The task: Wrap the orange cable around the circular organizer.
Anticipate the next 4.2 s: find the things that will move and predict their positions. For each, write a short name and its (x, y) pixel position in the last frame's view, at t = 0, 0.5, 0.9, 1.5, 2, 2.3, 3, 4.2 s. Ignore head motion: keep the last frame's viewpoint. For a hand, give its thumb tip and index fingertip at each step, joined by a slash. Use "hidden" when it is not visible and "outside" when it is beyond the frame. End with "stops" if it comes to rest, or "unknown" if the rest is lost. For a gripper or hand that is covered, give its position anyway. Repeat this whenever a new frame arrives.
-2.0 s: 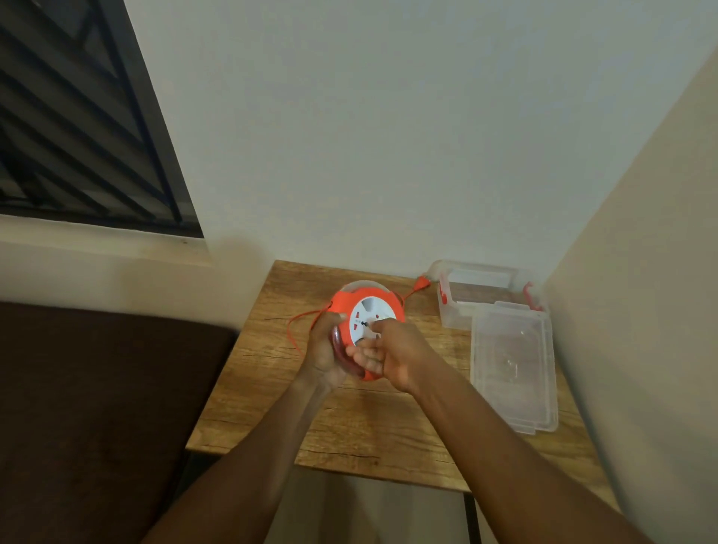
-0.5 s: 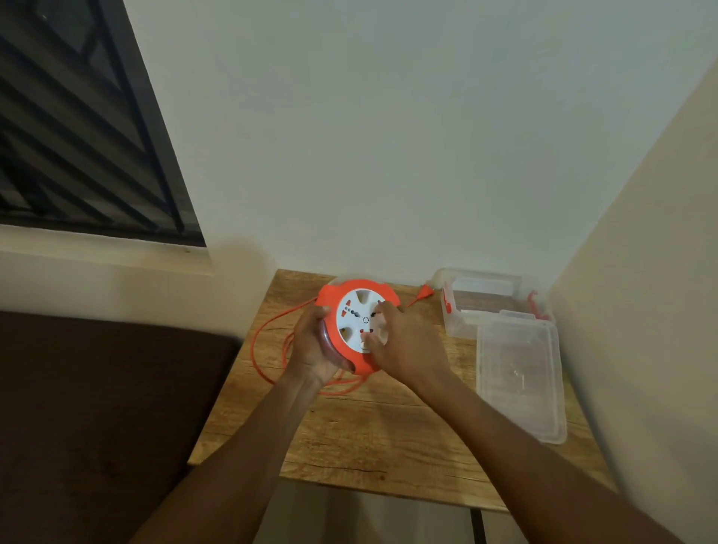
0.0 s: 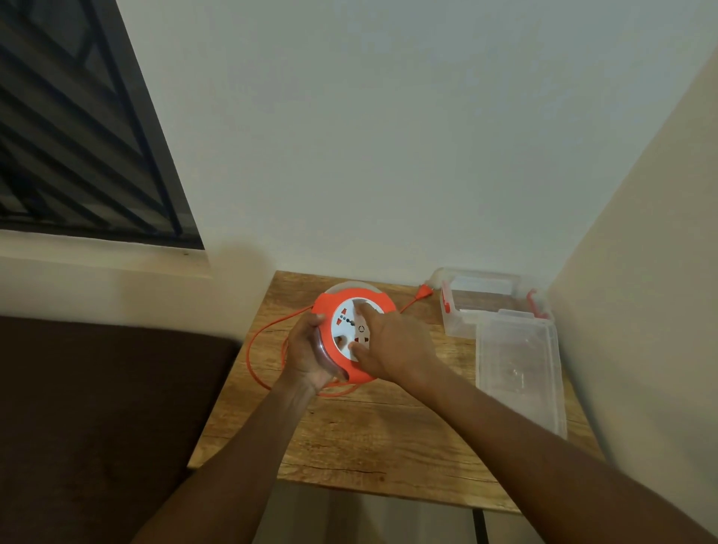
orange and white cable reel: (355, 330) (370, 333) (362, 330) (364, 333) (375, 335) (375, 332) (369, 324) (372, 332)
left hand: (338, 317)/(358, 307) (366, 323)/(384, 318) (341, 316)/(362, 311) (348, 313)/(369, 307) (368, 326)/(386, 323) (358, 318)/(384, 317) (355, 307)/(372, 298) (357, 313)/(374, 304)
right hand: (351, 337)/(359, 291) (368, 315)/(368, 330) (371, 347)/(382, 334) (360, 342)/(356, 298) (380, 314)/(374, 333) (380, 335)/(373, 344) (358, 330)/(369, 289) (363, 338)/(369, 296)

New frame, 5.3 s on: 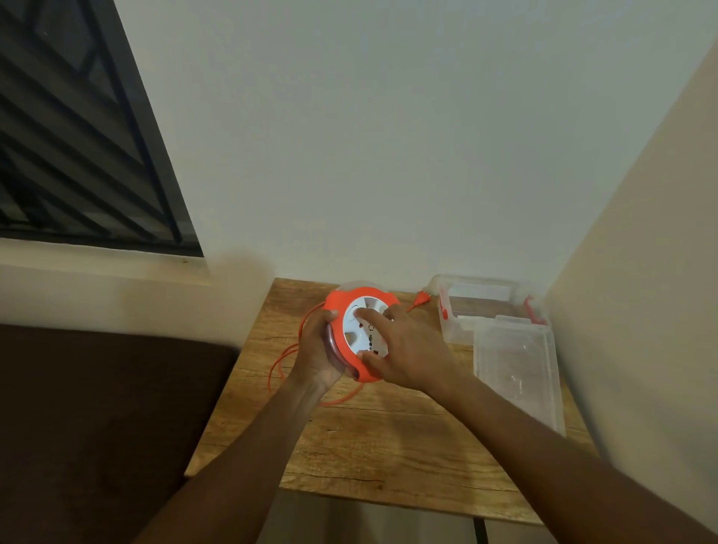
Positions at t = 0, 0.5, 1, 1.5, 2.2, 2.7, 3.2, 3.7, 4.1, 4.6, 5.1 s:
left hand: (342, 312)/(362, 304) (353, 313)/(370, 304) (365, 325)/(372, 318) (348, 314)/(366, 306) (366, 321)/(375, 314) (348, 305)/(366, 297) (353, 301)/(372, 295) (365, 311)/(373, 297) (361, 314)/(366, 305) (353, 303)/(370, 295) (366, 314)/(370, 296)
right hand: (361, 351)/(359, 307) (356, 331)/(372, 300) (388, 318)/(375, 334) (357, 335)/(366, 298) (393, 317)/(378, 335) (367, 339)/(362, 303) (363, 325)/(373, 288) (364, 327)/(380, 297) (391, 321)/(381, 335) (364, 325)/(374, 290) (377, 309)/(375, 328)

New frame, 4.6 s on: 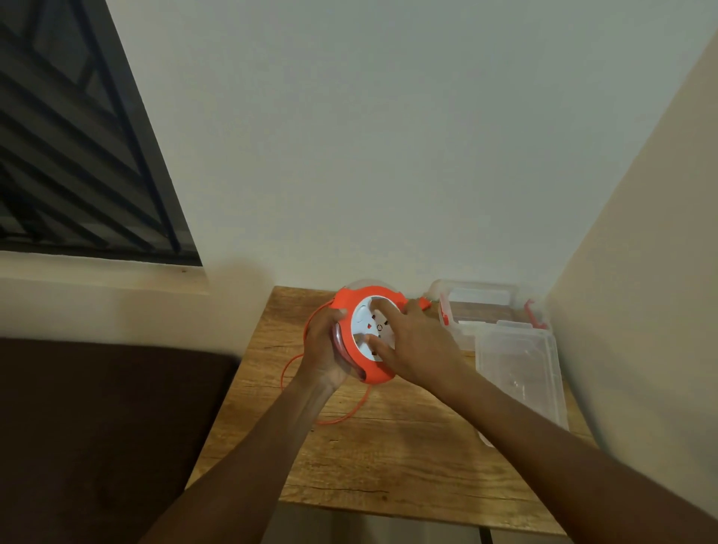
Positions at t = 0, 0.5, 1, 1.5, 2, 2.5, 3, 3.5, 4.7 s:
orange and white cable reel: (370, 332) (377, 335) (366, 323) (370, 327) (373, 345) (365, 343) (377, 351) (364, 342) (362, 340)
left hand: (353, 312)/(370, 303) (367, 323)/(371, 304) (345, 306)/(360, 297) (356, 313)/(367, 304) (361, 329)/(369, 321) (349, 327)/(363, 319) (371, 338)/(373, 338) (340, 321)/(351, 317) (340, 323)/(357, 317)
right hand: (365, 334)/(374, 299) (378, 318)/(376, 336) (379, 344)/(380, 310) (359, 332)/(375, 293) (382, 326)/(376, 345) (354, 342)/(367, 303) (384, 333)/(375, 344) (369, 347)/(364, 315) (363, 346)/(375, 325)

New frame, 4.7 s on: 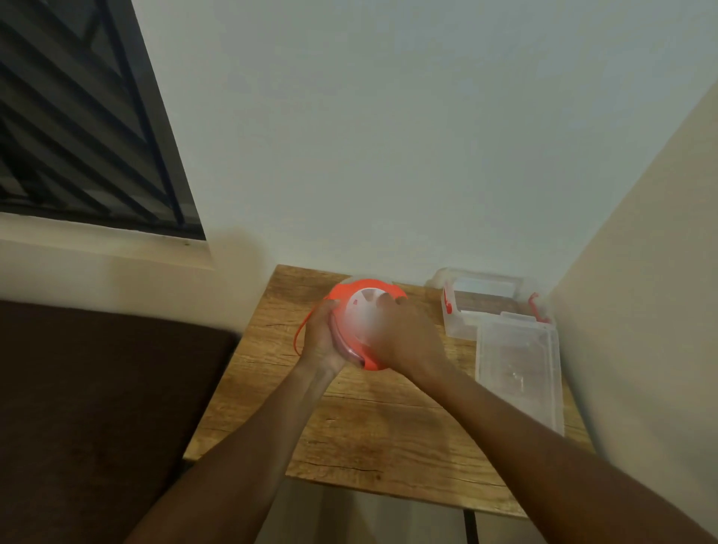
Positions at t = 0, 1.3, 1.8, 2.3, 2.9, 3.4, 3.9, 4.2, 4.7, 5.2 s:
orange and white cable reel: (366, 322) (381, 321) (374, 312) (378, 308) (382, 313) (369, 307) (375, 306) (381, 320) (346, 318) (314, 342)
left hand: (345, 304)/(362, 299) (367, 303)/(371, 298) (358, 293)/(366, 288) (364, 290)/(367, 285) (370, 297)/(373, 283) (353, 286)/(358, 284) (362, 287)/(364, 281) (370, 295)/(373, 282) (322, 298)/(333, 299) (286, 341)/(293, 333)
right hand: (367, 328)/(380, 308) (399, 307)/(393, 316) (367, 311)/(382, 277) (370, 307)/(384, 273) (389, 304)/(382, 313) (362, 309)/(372, 276) (364, 305)/(382, 274) (375, 309)/(379, 316) (373, 323)/(371, 328) (341, 345)/(338, 343)

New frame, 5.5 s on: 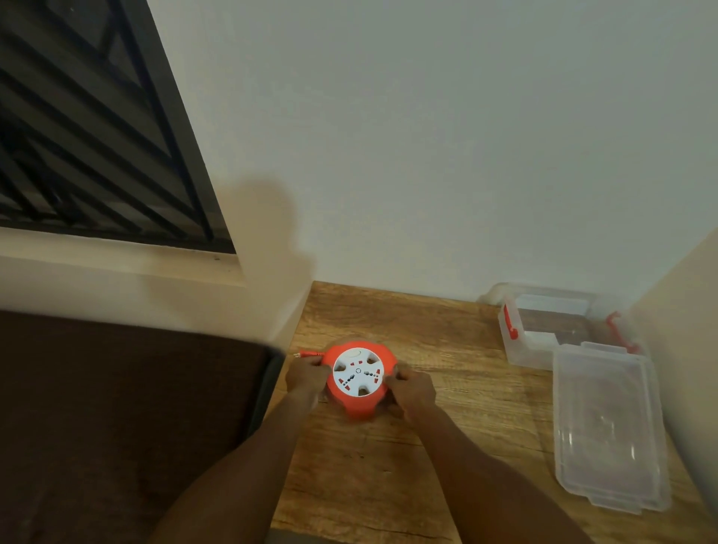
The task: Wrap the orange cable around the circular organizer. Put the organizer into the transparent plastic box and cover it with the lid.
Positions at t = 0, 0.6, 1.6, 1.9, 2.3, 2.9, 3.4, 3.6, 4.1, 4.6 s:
transparent plastic box: (563, 329) (563, 329) (569, 328) (547, 339) (487, 374) (502, 411) (514, 411) (497, 393) (490, 381) (490, 380)
transparent plastic lid: (609, 426) (609, 426) (573, 423) (582, 440) (593, 485) (491, 525) (491, 524) (483, 514) (454, 489) (455, 489)
left hand: (329, 369)/(328, 361) (358, 359)/(352, 346) (532, 334)/(509, 332) (501, 349)/(482, 336) (433, 391)/(422, 377) (449, 423)/(449, 429) (463, 434)/(468, 439) (451, 398)/(436, 396) (452, 396)/(422, 379) (435, 386)/(413, 380)
right hand: (385, 375)/(387, 379) (444, 389)/(451, 373) (630, 415)/(623, 402) (650, 425)/(632, 412) (664, 486)/(638, 455) (537, 520)/(537, 480) (517, 503)/(513, 486) (508, 481)/(501, 471) (473, 444)/(459, 436) (539, 493)/(539, 469)

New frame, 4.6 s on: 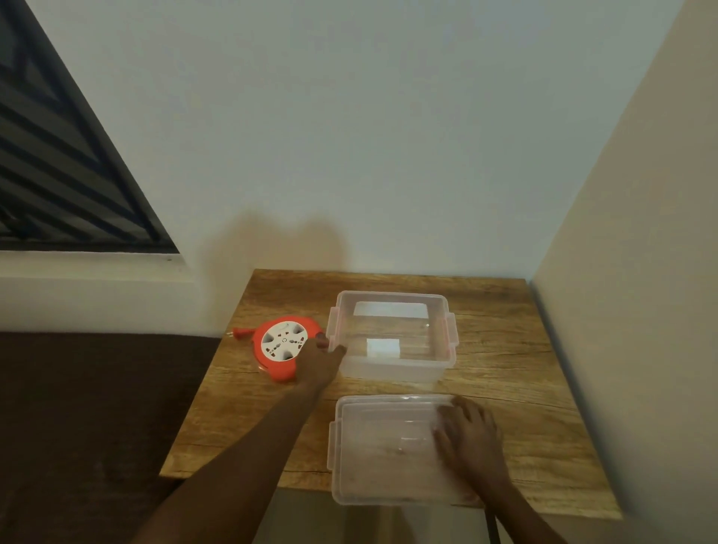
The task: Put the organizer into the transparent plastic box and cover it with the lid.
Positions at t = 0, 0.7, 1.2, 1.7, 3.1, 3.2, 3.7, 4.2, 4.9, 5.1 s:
orange and white cable reel: (285, 344) (285, 344) (283, 345) (280, 335) (402, 348) (402, 349) (400, 348) (398, 342) stops
left hand: (343, 345)/(328, 342) (334, 338)/(333, 347) (273, 343)/(257, 356) (263, 332)/(258, 331) (377, 324)/(375, 301) (373, 322)/(371, 305) (374, 316)/(365, 320) (364, 318)/(361, 322) (344, 414)/(337, 407) (336, 420)/(332, 413)
right hand: (437, 427)/(441, 409) (438, 358)/(459, 345) (290, 339)/(288, 310) (285, 332)/(309, 311) (407, 331)/(391, 305) (408, 333)/(390, 307) (403, 332)/(390, 305) (398, 321)/(401, 297) (444, 424)/(448, 414) (446, 425)/(440, 414)

